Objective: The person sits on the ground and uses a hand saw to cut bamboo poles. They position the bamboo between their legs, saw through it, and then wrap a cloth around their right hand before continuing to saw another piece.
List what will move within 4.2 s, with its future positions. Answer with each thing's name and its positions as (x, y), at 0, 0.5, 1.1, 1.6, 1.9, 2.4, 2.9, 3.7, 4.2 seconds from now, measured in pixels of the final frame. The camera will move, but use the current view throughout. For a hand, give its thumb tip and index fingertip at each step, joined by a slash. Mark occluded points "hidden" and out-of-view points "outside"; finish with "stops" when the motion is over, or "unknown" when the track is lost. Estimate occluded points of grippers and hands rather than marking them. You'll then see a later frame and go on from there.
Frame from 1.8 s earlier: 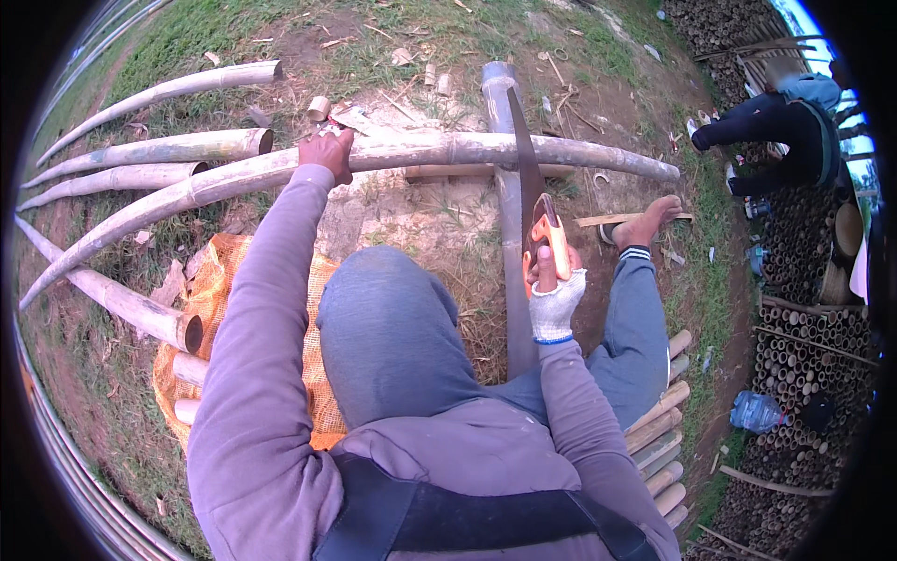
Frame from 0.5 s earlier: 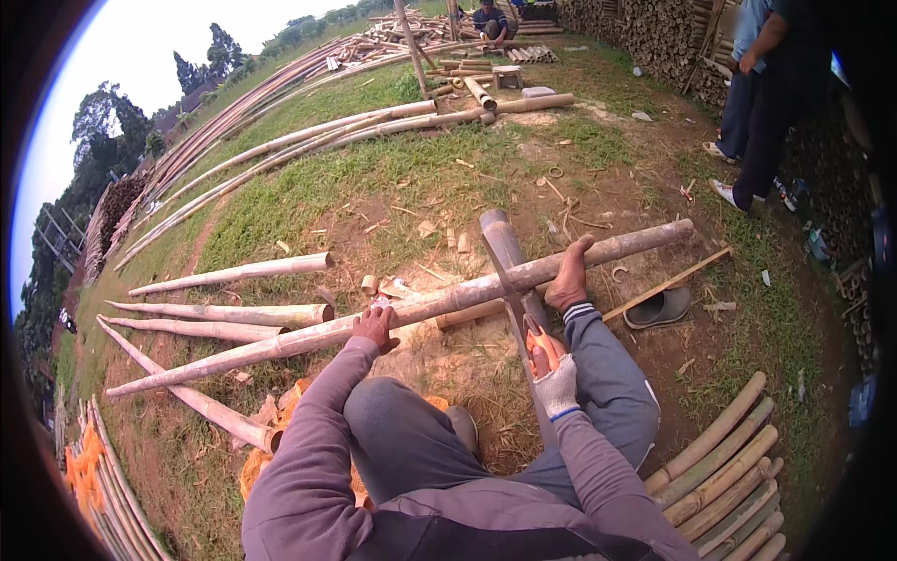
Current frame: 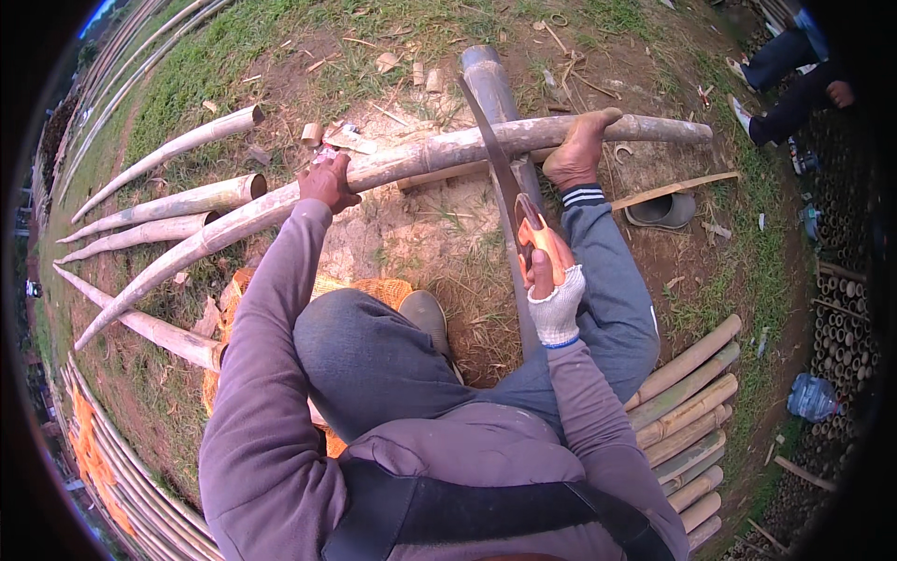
hand saw with orange handle: (514, 196) (515, 192) (515, 183) (508, 179) (519, 216) (516, 214) (515, 213) (503, 146) (499, 145)
right hand: (591, 114)/(582, 104) (558, 133)/(606, 102) (561, 141)/(605, 105) (556, 194)/(590, 170) (551, 248)/(568, 223) (553, 260)/(554, 237) (539, 261)/(545, 239) (538, 196)/(546, 178) (539, 240)/(550, 218)

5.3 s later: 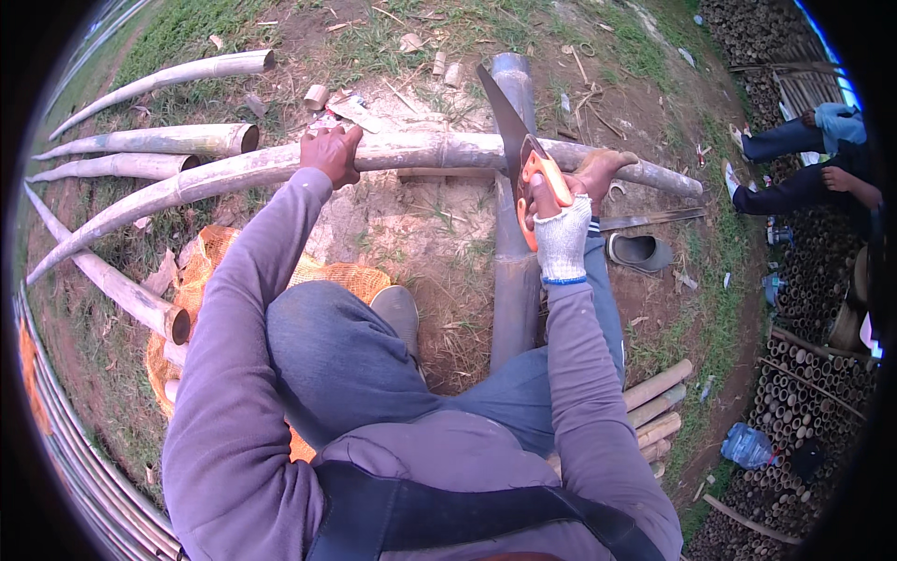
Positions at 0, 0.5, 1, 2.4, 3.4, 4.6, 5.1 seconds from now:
hand saw with orange handle: (520, 149) (526, 213) (523, 187) (522, 161) (527, 227) (521, 153) (522, 152)
right hand: (536, 184)/(545, 179) (538, 272)/(543, 277) (534, 252)/(537, 259) (531, 221)/(536, 229) (534, 288)/(537, 294) (528, 204)/(535, 210) (529, 203)/(534, 210)

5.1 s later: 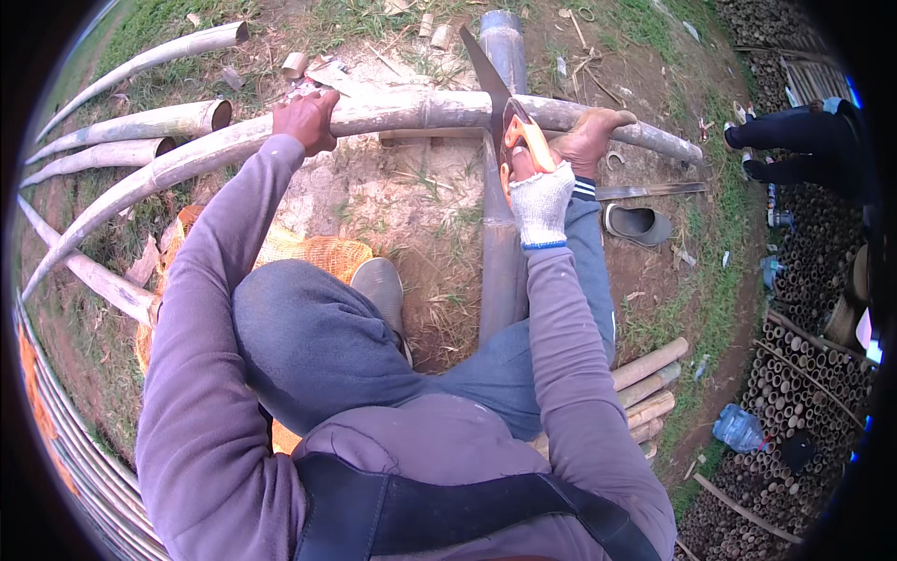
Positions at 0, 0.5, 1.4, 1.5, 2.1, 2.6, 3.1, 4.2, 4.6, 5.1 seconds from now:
hand saw with orange handle: (506, 112) (504, 123) (517, 236) (506, 168) (500, 148) (507, 193) (509, 211) (506, 183) (513, 236) (511, 229)
right hand: (515, 166)/(521, 173) (514, 180)/(521, 187) (527, 301)/(532, 306) (517, 229)/(524, 235) (512, 206)/(519, 208) (514, 244)/(521, 246) (519, 266)/(525, 267) (516, 228)/(523, 232) (521, 292)/(528, 296) (518, 288)/(525, 286)

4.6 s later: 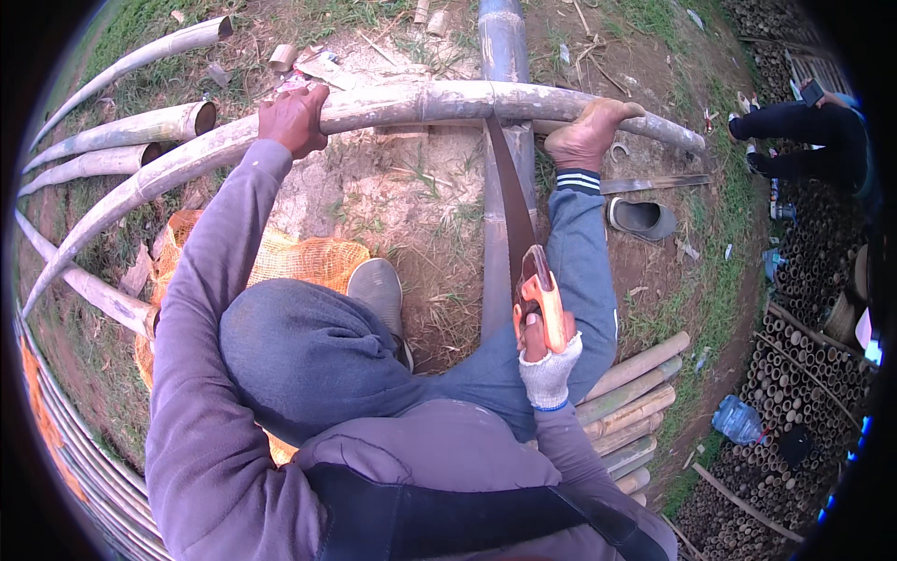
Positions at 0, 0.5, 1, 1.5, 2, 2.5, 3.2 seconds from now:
hand saw with orange handle: (523, 238) (521, 230) (512, 216) (509, 204) (509, 181) (488, 128) (446, 207)
long bamboo pole: (343, 109) (344, 108) (343, 108) (339, 109) (345, 107) (341, 111) (316, 84)
short bamboo section: hidden hidden hidden hidden hidden (595, 111) (620, 121)
left hand: (317, 139)/(321, 103) (316, 136)/(319, 100) (318, 134)/(320, 100) (314, 135)/(317, 101) (316, 133)/(321, 99) (320, 135)/(322, 98) (312, 113)/(313, 58)
right hand: (531, 301)/(537, 305) (528, 296)/(534, 294) (522, 279)/(530, 277) (520, 265)/(526, 258) (514, 213)/(524, 204) (505, 181)/(513, 183) (561, 116)/(574, 135)

